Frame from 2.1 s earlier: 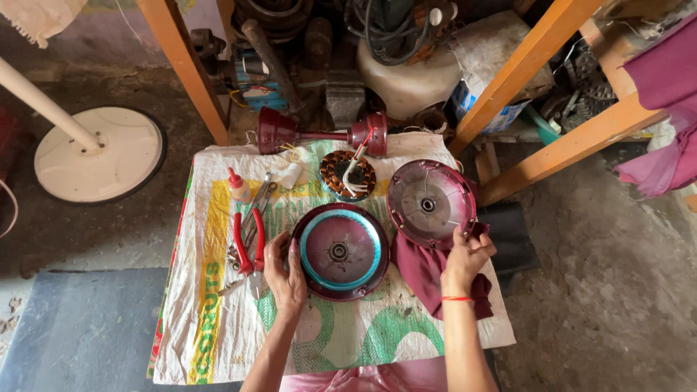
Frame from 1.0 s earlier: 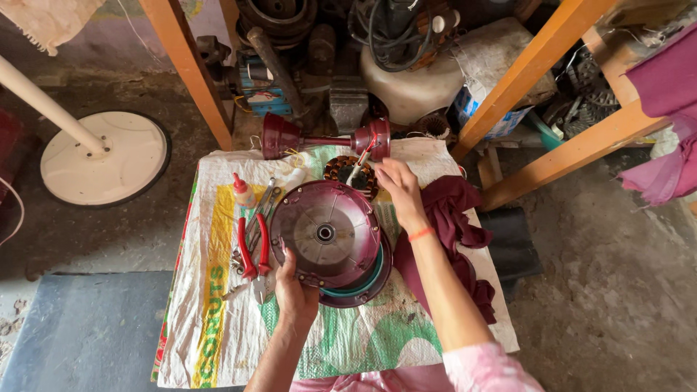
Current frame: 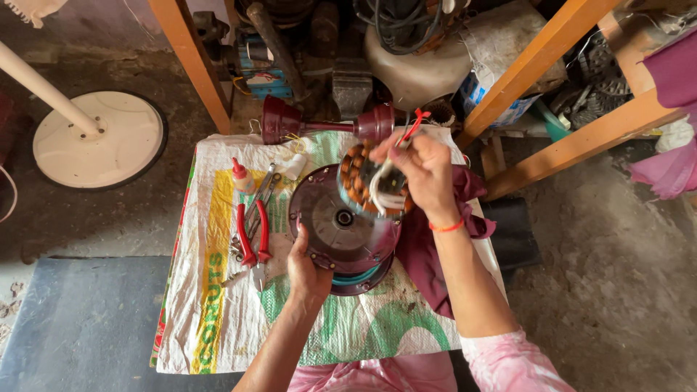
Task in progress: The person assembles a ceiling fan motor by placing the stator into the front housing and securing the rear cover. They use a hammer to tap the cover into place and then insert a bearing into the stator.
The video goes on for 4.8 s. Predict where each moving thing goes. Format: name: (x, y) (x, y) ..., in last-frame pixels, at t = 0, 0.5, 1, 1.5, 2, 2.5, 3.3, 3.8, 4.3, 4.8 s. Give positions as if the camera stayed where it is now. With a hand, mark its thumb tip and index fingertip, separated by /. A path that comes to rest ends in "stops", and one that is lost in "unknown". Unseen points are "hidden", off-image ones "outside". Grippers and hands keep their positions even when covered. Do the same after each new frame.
maroon motor cover with stickers: (342, 219) (346, 219) (346, 221) (339, 217) (340, 201) (359, 196) (381, 199) (385, 203) (389, 203) (393, 209)
copper-wound stator with shaft and wires: (376, 182) (362, 219) (365, 221) (393, 233) (444, 264) (410, 285) (408, 287) (408, 285) (409, 285) (414, 290)
left hand: (300, 225)/(317, 214) (309, 222)/(334, 210) (305, 225)/(327, 212) (298, 225)/(320, 213) (295, 209)/(306, 205) (326, 200)/(331, 190) (357, 219)/(359, 189) (356, 221)/(362, 194) (362, 224)/(369, 195) (361, 225)/(374, 195)
right hand: (392, 149)/(385, 150) (377, 189)/(370, 190) (384, 187)/(377, 188) (427, 187)/(418, 188) (432, 215)/(430, 221) (379, 230)/(381, 240) (373, 231)/(375, 240) (373, 230)/(376, 239) (374, 230)/(376, 239) (374, 238)/(377, 245)

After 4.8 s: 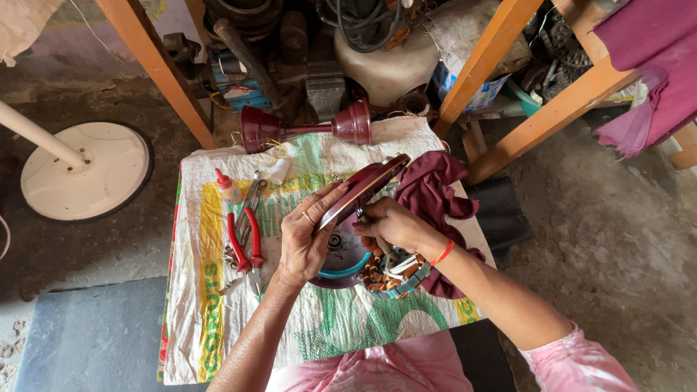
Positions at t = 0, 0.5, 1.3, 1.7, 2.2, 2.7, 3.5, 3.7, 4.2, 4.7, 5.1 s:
maroon motor cover with stickers: (363, 194) (371, 202) (369, 205) (380, 204) (402, 205) (385, 199) (347, 208) (345, 208) (355, 202) stops
maroon motor housing with blue ring: (334, 243) (334, 243) (334, 243) (334, 243) (330, 241) (220, 247) (208, 261) (206, 260) stops
left hand: (335, 214)/(342, 183) (342, 227)/(356, 195) (367, 250)/(395, 222) (355, 286)/(335, 215) (310, 255)/(281, 239) (202, 276)/(182, 266) (188, 288)/(191, 295) (188, 285)/(169, 304) (177, 268)/(159, 308) (187, 260)/(156, 279) (293, 235)/(274, 225)
right hand: (357, 228)/(361, 234) (355, 231)/(359, 236) (381, 215)/(368, 190) (416, 193)/(390, 176) (449, 189)/(431, 169) (412, 194)/(402, 177) (365, 205)/(357, 191) (357, 212)/(354, 193) (369, 206)/(370, 188) (361, 205)/(359, 180) (358, 211)/(358, 184)

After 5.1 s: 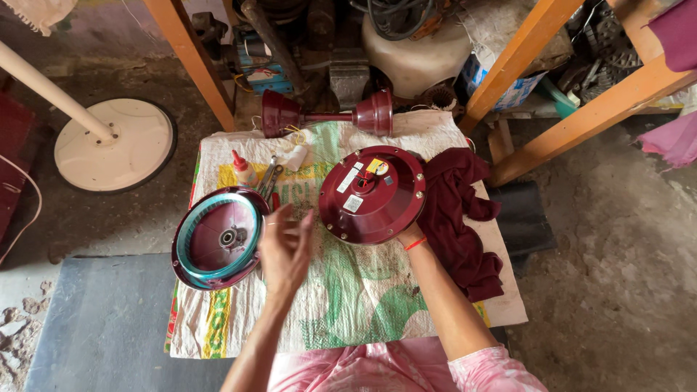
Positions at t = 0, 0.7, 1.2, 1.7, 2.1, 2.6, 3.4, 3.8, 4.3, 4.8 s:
left hand: (309, 222)/(290, 211) (327, 207)/(317, 194) (320, 228)/(318, 204) (316, 229)/(321, 198) (323, 229)/(325, 193) (330, 226)/(331, 193) (329, 215)/(326, 187) (323, 198)/(334, 183) (330, 203)/(341, 191) (335, 205)/(346, 194)
right hand: (375, 204)/(377, 178) (395, 208)/(399, 188) (420, 200)/(402, 186) (417, 197)/(400, 187) (420, 193)/(403, 182) (423, 197)/(415, 187) (421, 196)/(411, 187) (426, 193)/(411, 181) (423, 196)/(412, 188) (420, 198)/(410, 191)

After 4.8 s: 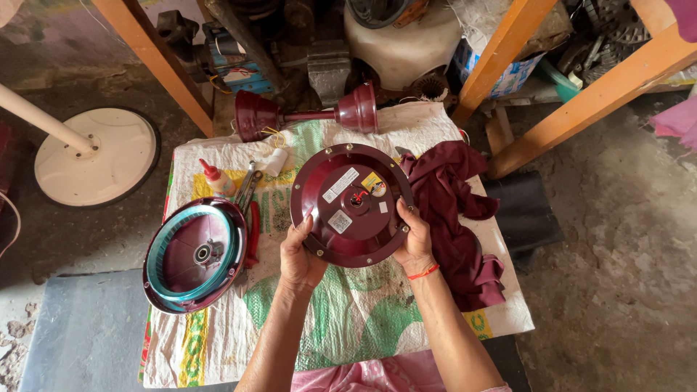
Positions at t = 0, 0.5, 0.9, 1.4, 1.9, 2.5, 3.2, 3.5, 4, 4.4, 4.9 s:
maroon motor cover with stickers: (352, 205) (353, 205) (353, 205) (351, 207) (349, 207) (349, 208) (343, 209) (340, 210) (339, 213) (343, 218) (344, 220)
left hand: (307, 218)/(320, 203) (319, 219)/(325, 207) (320, 221)/(324, 210) (321, 235)/(324, 219) (310, 227)/(316, 211) (316, 235)/(321, 219) (309, 231)/(315, 215) (308, 231)/(314, 216) (307, 234)/(314, 219) (315, 233)/(314, 221) (294, 227)/(299, 220)
right hand: (403, 201)/(391, 195) (403, 202)/(394, 196) (401, 205)/(396, 199) (391, 191)/(392, 168) (389, 196)/(397, 175) (349, 213)/(356, 186) (348, 196)/(355, 194) (342, 189)/(350, 186) (356, 198)/(355, 174) (375, 192)/(377, 175) (381, 191)/(376, 177)

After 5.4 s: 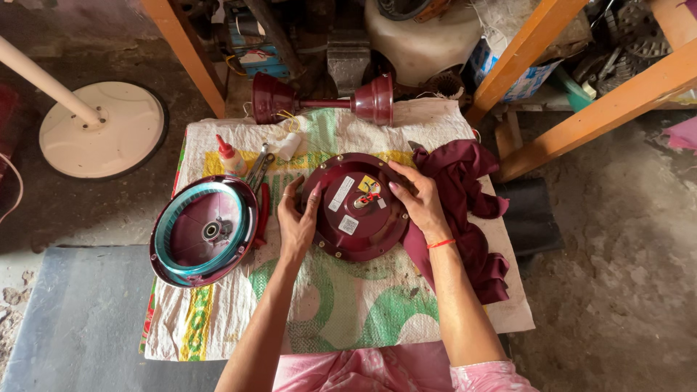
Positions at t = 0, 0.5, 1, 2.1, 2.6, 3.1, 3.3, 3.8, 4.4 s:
left hand: (314, 187)/(302, 177) (310, 190)/(306, 177) (309, 183)/(312, 180) (317, 185)/(311, 183) (332, 188)/(321, 193) (337, 194)/(312, 187) (338, 195)/(325, 189) (337, 196)/(322, 190) (344, 206)/(284, 210)
right hand: (390, 186)/(391, 164) (387, 179)/(386, 159) (395, 179)/(396, 168) (391, 175)/(391, 164) (372, 177)/(382, 174) (374, 184)/(387, 176) (376, 186)/(384, 178) (371, 183)/(380, 174) (368, 182)/(389, 174)

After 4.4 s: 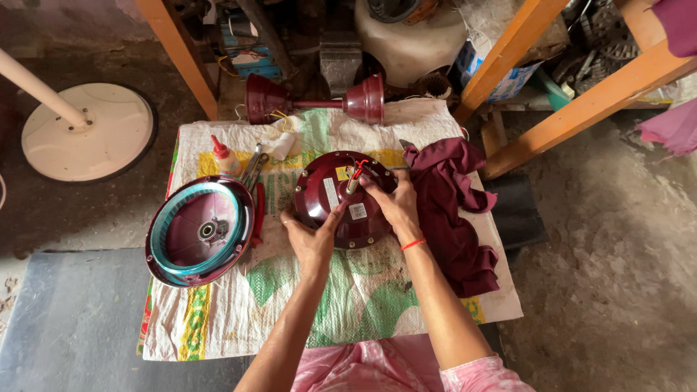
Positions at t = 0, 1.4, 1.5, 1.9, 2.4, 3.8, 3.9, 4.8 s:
maroon cloth rag: (451, 215) (451, 215) (451, 215) (451, 215) (451, 215) (449, 208) (450, 207) (452, 169)
left hand: (339, 205)/(280, 211) (329, 185)/(314, 189) (329, 185)/(314, 190) (325, 185)/(314, 185) (327, 183)/(318, 187) (326, 188)/(316, 182) stops
right hand: (362, 181)/(382, 173) (361, 181)/(374, 177) (360, 181)/(373, 176) (359, 183)/(375, 177) (359, 181)/(374, 177) (418, 187)/(436, 166) (418, 191)/(426, 166) (427, 176)/(427, 172)

